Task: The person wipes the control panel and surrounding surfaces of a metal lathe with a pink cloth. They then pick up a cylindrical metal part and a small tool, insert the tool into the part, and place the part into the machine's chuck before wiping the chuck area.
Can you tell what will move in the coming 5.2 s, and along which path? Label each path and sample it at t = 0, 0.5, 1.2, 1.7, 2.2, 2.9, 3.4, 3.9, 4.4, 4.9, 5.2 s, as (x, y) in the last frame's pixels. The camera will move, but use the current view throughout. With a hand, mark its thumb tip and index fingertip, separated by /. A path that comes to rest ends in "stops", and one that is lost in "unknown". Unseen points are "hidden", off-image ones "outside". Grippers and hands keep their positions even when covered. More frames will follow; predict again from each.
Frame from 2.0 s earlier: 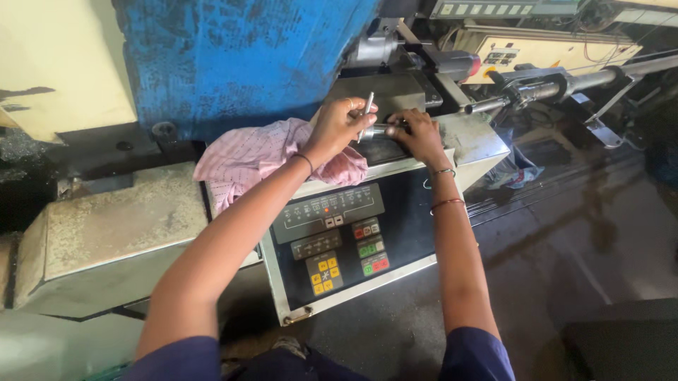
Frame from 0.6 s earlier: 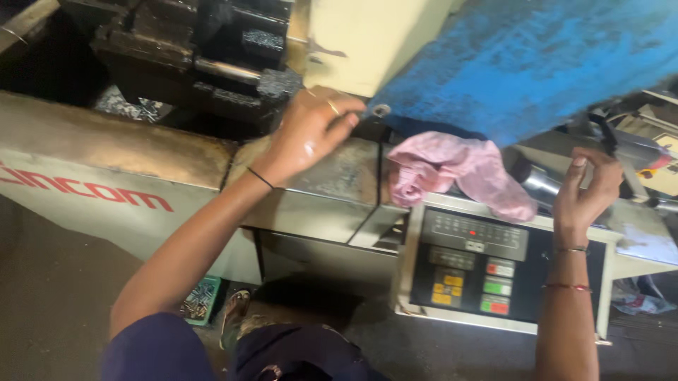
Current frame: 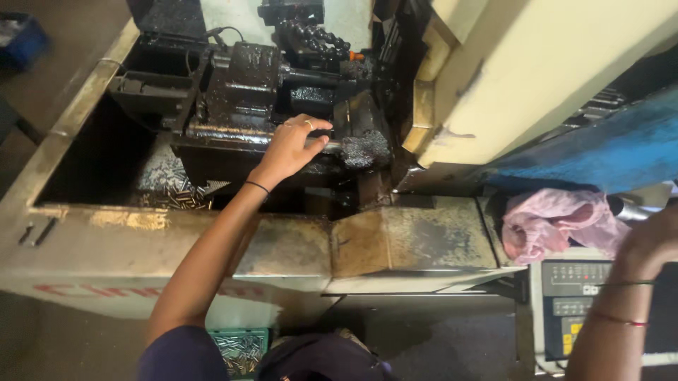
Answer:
blue sheet guard: (604, 148) (590, 166) (346, 93) (358, 175) (369, 157) stops
left hand: (326, 137)/(328, 124) (316, 138)/(318, 123) (353, 157)/(368, 147) (350, 181)/(372, 164) (488, 228)/(515, 213) (499, 224)/(511, 204) (505, 224)/(502, 206) stops
right hand: (668, 192)/(661, 181) (662, 174)/(647, 169) (457, 137)/(508, 87) (380, 172)/(393, 131) (551, 125)/(559, 118) (443, 125)/(442, 118) (444, 125)/(443, 119) (443, 123)/(442, 118) (443, 123)/(441, 120) (445, 130)/(444, 128) (446, 122)/(444, 118)

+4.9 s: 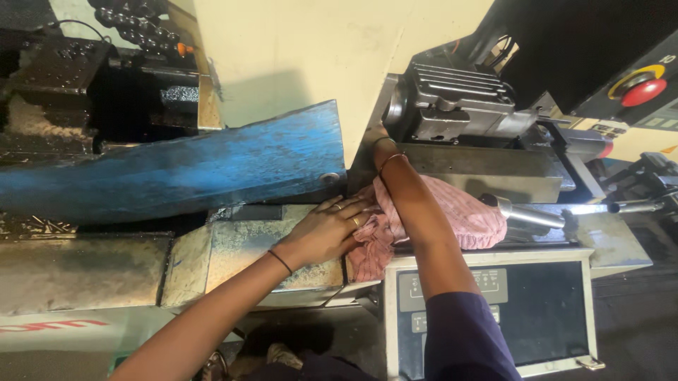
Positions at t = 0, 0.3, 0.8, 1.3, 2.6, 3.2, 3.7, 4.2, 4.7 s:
pink cloth: (445, 217) (445, 217) (445, 217) (445, 217) (368, 267) (542, 284) (600, 258) (567, 226) (493, 201)
left hand: (363, 238)/(372, 214) (362, 239)/(370, 215) (361, 239)/(370, 212) (359, 238)/(371, 215) (431, 270)/(443, 232) (581, 340)/(596, 321) outside/(669, 253) (649, 231)/(637, 220) (537, 215)/(527, 194)
right hand: (352, 131)/(354, 129) (349, 123)/(349, 119) (350, 126)/(353, 122) (353, 126)/(360, 118) (420, 266)/(446, 244) (560, 308)/(583, 282) (653, 286)/(635, 260) (605, 257)/(594, 239) (671, 164)/(661, 151)

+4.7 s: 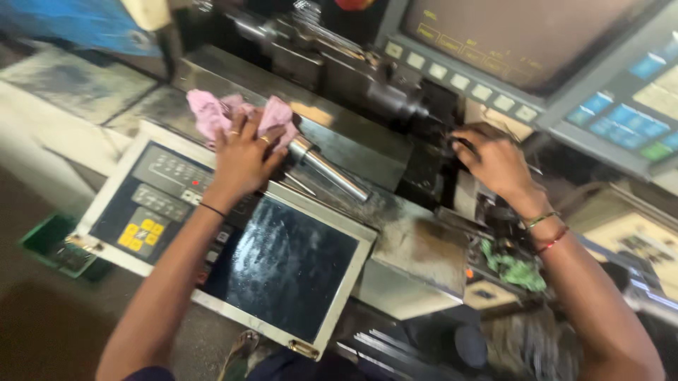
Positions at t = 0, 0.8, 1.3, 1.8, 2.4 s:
long thin metal rod: (443, 127) (440, 117) (447, 125) (455, 129) (516, 162)
right hand: (452, 148)/(452, 135) (449, 133)/(453, 125) (457, 134)/(460, 132) (466, 142)/(469, 134) (540, 206)/(545, 201)

